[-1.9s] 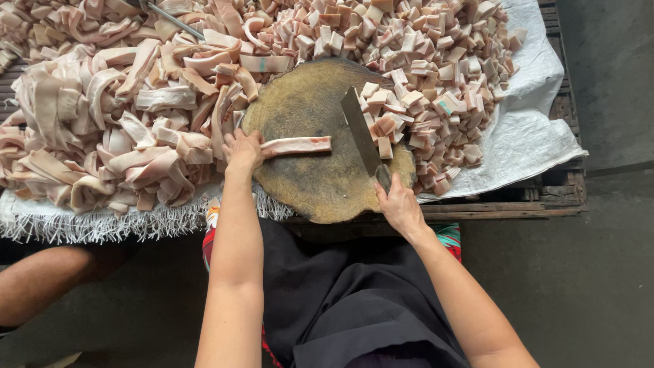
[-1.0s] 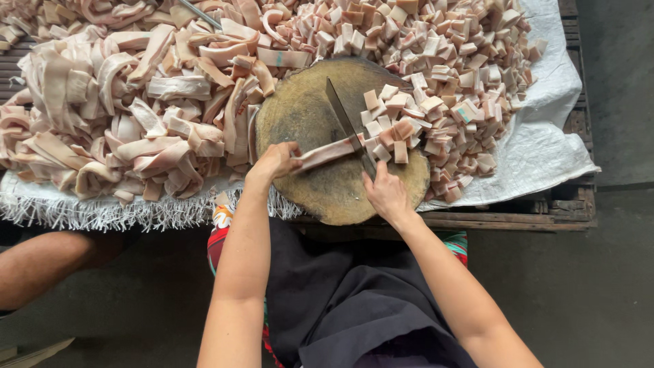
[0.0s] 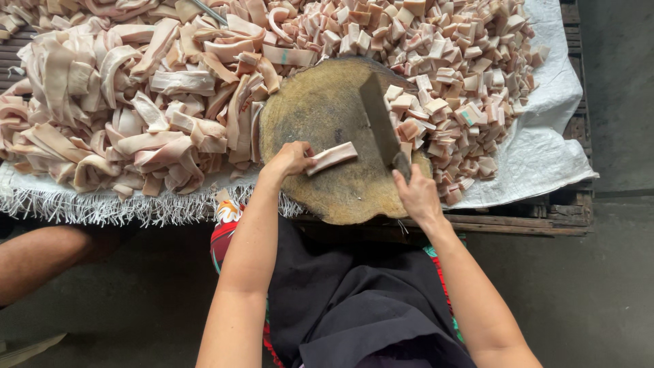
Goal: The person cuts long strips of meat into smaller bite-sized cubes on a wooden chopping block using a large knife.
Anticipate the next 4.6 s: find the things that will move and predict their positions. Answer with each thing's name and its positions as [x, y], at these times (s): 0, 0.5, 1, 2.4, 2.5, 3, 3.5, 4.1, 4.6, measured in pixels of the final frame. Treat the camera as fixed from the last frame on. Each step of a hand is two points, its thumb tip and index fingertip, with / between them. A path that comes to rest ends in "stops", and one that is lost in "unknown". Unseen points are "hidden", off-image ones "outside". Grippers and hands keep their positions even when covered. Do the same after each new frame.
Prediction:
large knife: [384, 128] [364, 118] [396, 115] [389, 88] [363, 104] [367, 108] [364, 145] [468, 141] [465, 131]
bunch of pork cubes: [405, 116] [405, 116] [405, 116] [405, 116] [405, 116] [405, 116] [405, 116] [440, 89] [439, 63]
left hand: [314, 163]/[310, 158] [327, 157]/[322, 151] [323, 159]/[318, 152] [326, 159]/[320, 155] [325, 159]/[319, 155] [327, 156]/[326, 152] [333, 147]/[324, 141] [429, 156]/[423, 113] [405, 95]/[443, 67]
right hand: [394, 170]/[405, 173] [375, 170]/[387, 170] [404, 162]/[411, 170] [393, 163]/[400, 167] [375, 168]/[386, 165] [378, 166]/[389, 160] [380, 194]/[389, 198] [457, 186]/[460, 191] [452, 174]/[454, 183]

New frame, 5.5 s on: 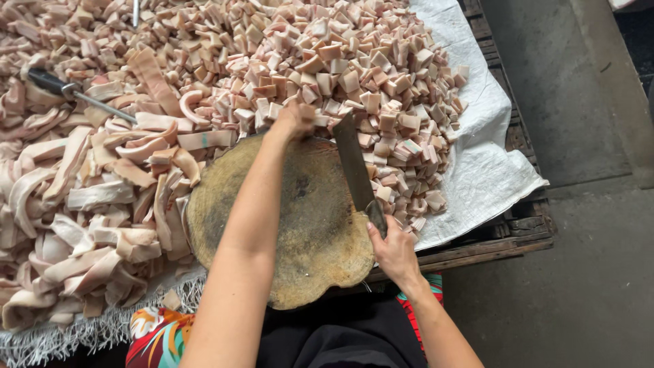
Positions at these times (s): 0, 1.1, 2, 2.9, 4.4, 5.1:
large knife: [358, 175] [349, 162] [349, 157] [370, 171] [351, 159] [352, 159]
pork strip with pink blotch: hidden hidden [219, 157] [256, 181] [319, 183] [323, 183]
pork strip with red stamp: hidden hidden [217, 135] [252, 161] stops
curved white pork strip: hidden hidden [219, 160] [267, 183] [255, 183] [255, 183]
left hand: [308, 119]/[299, 95] [228, 156]/[205, 133] [238, 146]/[211, 123] [243, 165]/[244, 163] [299, 188]/[297, 180] [305, 183]/[303, 178]
right hand: [370, 224]/[374, 225] [361, 208]/[377, 206] [360, 204]/[375, 200] [373, 214]/[386, 218] [361, 202]/[378, 197] [361, 203]/[378, 198]

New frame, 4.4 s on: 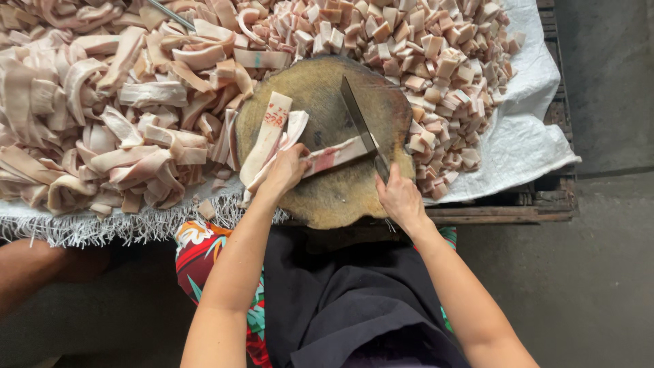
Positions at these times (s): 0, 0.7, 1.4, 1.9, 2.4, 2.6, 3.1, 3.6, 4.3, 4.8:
large knife: [365, 130] [365, 130] [361, 125] [352, 132] [372, 83] [348, 136] [344, 121] [362, 95] [350, 140] [376, 138]
curved white pork strip: [283, 146] [283, 146] [283, 146] [283, 146] [283, 146] [283, 146] [283, 146] [283, 146] [278, 151] [325, 148]
small bunch of pork cubes: hidden hidden hidden hidden hidden [360, 128] [360, 128] [360, 128] [363, 122] [381, 110]
left hand: [308, 162]/[306, 154] [315, 157]/[311, 153] [318, 157]/[314, 154] [322, 154]/[317, 149] [326, 153]/[321, 148] [325, 151]/[321, 146] [327, 152]/[323, 146] [329, 153]/[325, 142] [288, 155]/[283, 142] [305, 170]/[330, 149]
right hand: [375, 174]/[392, 169] [375, 175]/[392, 170] [377, 172]/[387, 177] [363, 176]/[379, 172] [380, 161]/[388, 165] [362, 183]/[376, 179] [359, 175]/[373, 171] [374, 169]/[384, 163] [366, 194]/[374, 201] [387, 183]/[399, 183]

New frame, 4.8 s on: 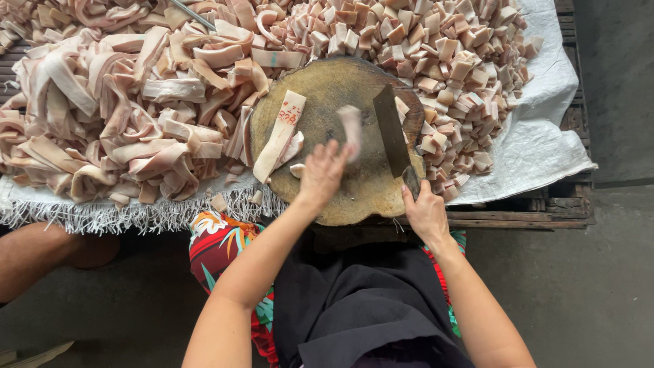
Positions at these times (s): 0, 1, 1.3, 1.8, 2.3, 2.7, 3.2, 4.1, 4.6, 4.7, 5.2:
large knife: [394, 140] [400, 136] [399, 136] [400, 137] [397, 111] [374, 141] [418, 94] [404, 88] [418, 89] [420, 77] [403, 99]
curved white pork strip: [342, 148] [353, 161] [353, 161] [349, 158] [337, 157] [332, 160] [335, 161] stops
small bunch of pork cubes: [402, 112] hidden hidden hidden hidden [390, 120] stops
left hand: [321, 170]/[347, 150] [309, 151]/[313, 156] [321, 173]/[311, 167] [311, 161]/[301, 148] [300, 162]/[303, 148] [300, 163]/[295, 159] [296, 167]/[290, 160] [300, 166]/[293, 156] [306, 165]/[301, 154] [305, 164]/[303, 148] [311, 163]/[305, 154]
right hand: [404, 186]/[415, 186] [405, 185]/[416, 186] [404, 183]/[416, 185] [406, 185]/[416, 190] [408, 171]/[419, 168] [383, 186]/[400, 180] [421, 161]/[436, 143] [409, 166]/[419, 161] [418, 164]/[427, 156] [414, 161]/[422, 160] [410, 164]/[418, 165]

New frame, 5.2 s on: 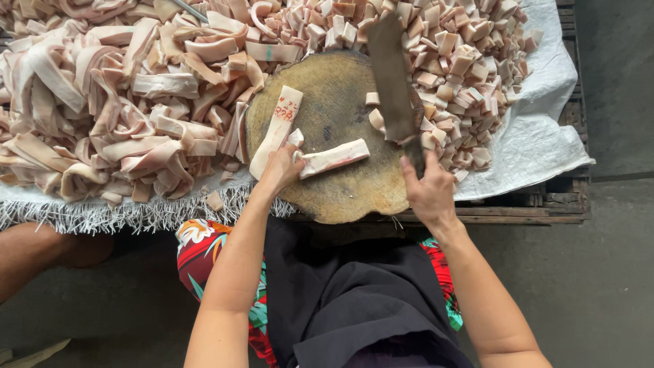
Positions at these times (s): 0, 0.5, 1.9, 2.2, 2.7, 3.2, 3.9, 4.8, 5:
large knife: [395, 94] [370, 123] [385, 82] [354, 136] [362, 102] [375, 78] [357, 89] [346, 171] [367, 153]
left hand: [304, 161]/[298, 151] [305, 162]/[300, 147] [322, 154]/[317, 147] [323, 156]/[317, 147] [325, 155]/[321, 148] [326, 152]/[324, 144] [327, 155]/[322, 150] [274, 149]/[253, 126] [269, 157]/[257, 140]
right hand: [403, 160]/[411, 161] [387, 172]/[397, 175] [390, 164]/[399, 162] [367, 180]/[382, 175] [370, 174]/[382, 170] [382, 166]/[392, 164] [369, 174]/[382, 170] [368, 211]/[378, 204] [386, 196]/[399, 195]

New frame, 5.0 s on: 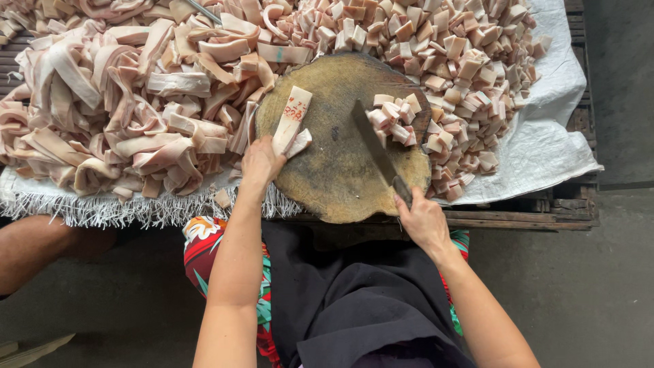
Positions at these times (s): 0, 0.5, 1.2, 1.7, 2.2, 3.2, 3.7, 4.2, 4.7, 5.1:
large knife: [379, 153] [385, 145] [387, 145] [388, 117] [357, 138] [356, 153] [392, 139] [396, 138] [381, 72] [368, 129]
pork strip with red stamp: [285, 130] [271, 117] [272, 119] [272, 119] [272, 119] [272, 116] [281, 115] [338, 145] [329, 150] [327, 154]
short white pork strip: [297, 144] [297, 144] [306, 152] [350, 156] [345, 159] [338, 151] hidden hidden hidden hidden
small bunch of pork cubes: [393, 121] [399, 120] [399, 120] [399, 120] [399, 120] [399, 120] [412, 115] [408, 119] stops
left hand: [281, 154]/[269, 137] [259, 133]/[259, 134] [311, 163]/[298, 151] [337, 154]/[334, 147] [334, 158]/[332, 155] [266, 122]/[255, 109] [286, 135]/[277, 124] [328, 153]/[319, 147] [314, 159]/[304, 152] [314, 159]/[305, 151]
right hand: [397, 197]/[410, 197] [398, 192]/[413, 189] [398, 192]/[413, 188] [399, 177]/[408, 179] [374, 181]/[386, 178] [380, 203]/[389, 196] [405, 187]/[418, 185] [405, 186]/[419, 185] [391, 155]/[401, 153] [384, 172]/[395, 170]

